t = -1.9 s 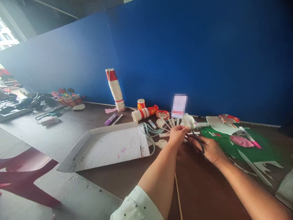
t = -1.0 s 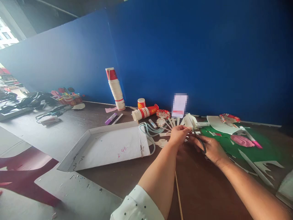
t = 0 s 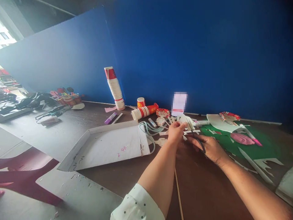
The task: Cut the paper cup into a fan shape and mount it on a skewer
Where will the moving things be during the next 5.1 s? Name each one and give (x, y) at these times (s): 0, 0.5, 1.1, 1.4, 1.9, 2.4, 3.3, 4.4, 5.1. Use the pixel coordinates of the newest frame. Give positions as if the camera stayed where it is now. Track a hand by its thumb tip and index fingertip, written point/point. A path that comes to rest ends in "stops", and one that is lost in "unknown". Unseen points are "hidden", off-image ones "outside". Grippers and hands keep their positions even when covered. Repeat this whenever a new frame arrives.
left hand: (187, 122)/(184, 126) (188, 121)/(185, 127) (188, 121)/(185, 127) (188, 121)/(185, 127) (188, 123)/(187, 126) (188, 125)/(187, 127) (196, 126)/(192, 127) (192, 123)/(186, 126) (192, 123)/(186, 126)

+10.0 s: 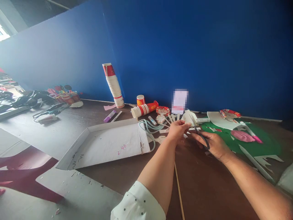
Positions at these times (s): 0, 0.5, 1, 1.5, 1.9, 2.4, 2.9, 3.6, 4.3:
right hand: (192, 134)/(189, 135) (191, 134)/(189, 135) (191, 134)/(190, 138) (191, 134)/(196, 143) (192, 134)/(196, 144) (192, 133)/(193, 142) (190, 135)/(189, 139) (191, 135)/(193, 142) (190, 136)/(189, 140)

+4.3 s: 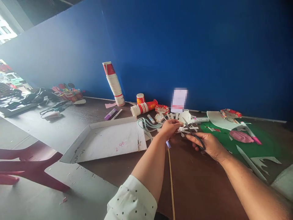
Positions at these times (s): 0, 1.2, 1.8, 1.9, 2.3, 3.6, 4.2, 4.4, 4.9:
black-handled scissors: (193, 134) (195, 137) (196, 139) (197, 139) (197, 139) (197, 140) (199, 142) (203, 140) (210, 134)
small white paper cutout: (185, 118) (186, 121) (187, 123) (188, 123) (188, 124) (189, 126) (186, 120) (175, 113) (200, 130)
left hand: (185, 123)/(181, 125) (186, 128)/(182, 130) (186, 130)/(183, 132) (186, 130)/(183, 132) (185, 130)/(182, 132) (187, 132)/(184, 133) (184, 124)/(180, 126) (178, 117)/(174, 121) (198, 134)/(193, 135)
right hand: (186, 135)/(186, 139) (189, 140)/(188, 141) (189, 141)/(188, 144) (189, 141)/(188, 144) (190, 142)/(188, 142) (189, 143)/(188, 144) (189, 143)/(187, 142) (190, 142)/(190, 143) unknown

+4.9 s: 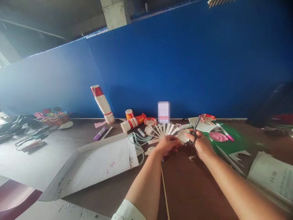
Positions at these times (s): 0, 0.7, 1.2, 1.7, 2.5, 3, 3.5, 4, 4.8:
black-handled scissors: (191, 139) (197, 130) (195, 130) (188, 134) (186, 133) (195, 129) (198, 130) (193, 130) (192, 131)
small white paper cutout: (184, 136) (185, 133) (183, 133) (181, 133) (180, 133) (182, 132) (185, 132) (182, 131) (183, 130)

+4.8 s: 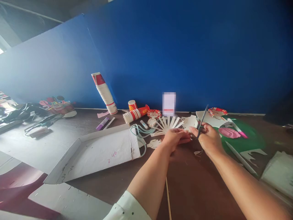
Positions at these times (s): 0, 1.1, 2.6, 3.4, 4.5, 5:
black-handled scissors: (201, 125) (198, 126) (186, 133) stops
small white paper cutout: (190, 123) (183, 122) (173, 117) (175, 117) stops
left hand: (190, 131)/(187, 133) (187, 129)/(183, 130) (176, 123)/(175, 123) (177, 123)/(176, 123) stops
right hand: (189, 127)/(193, 123) (186, 128)/(190, 122) (180, 136)/(183, 142) (179, 137)/(181, 142) (179, 137)/(180, 140) (179, 136)/(182, 142)

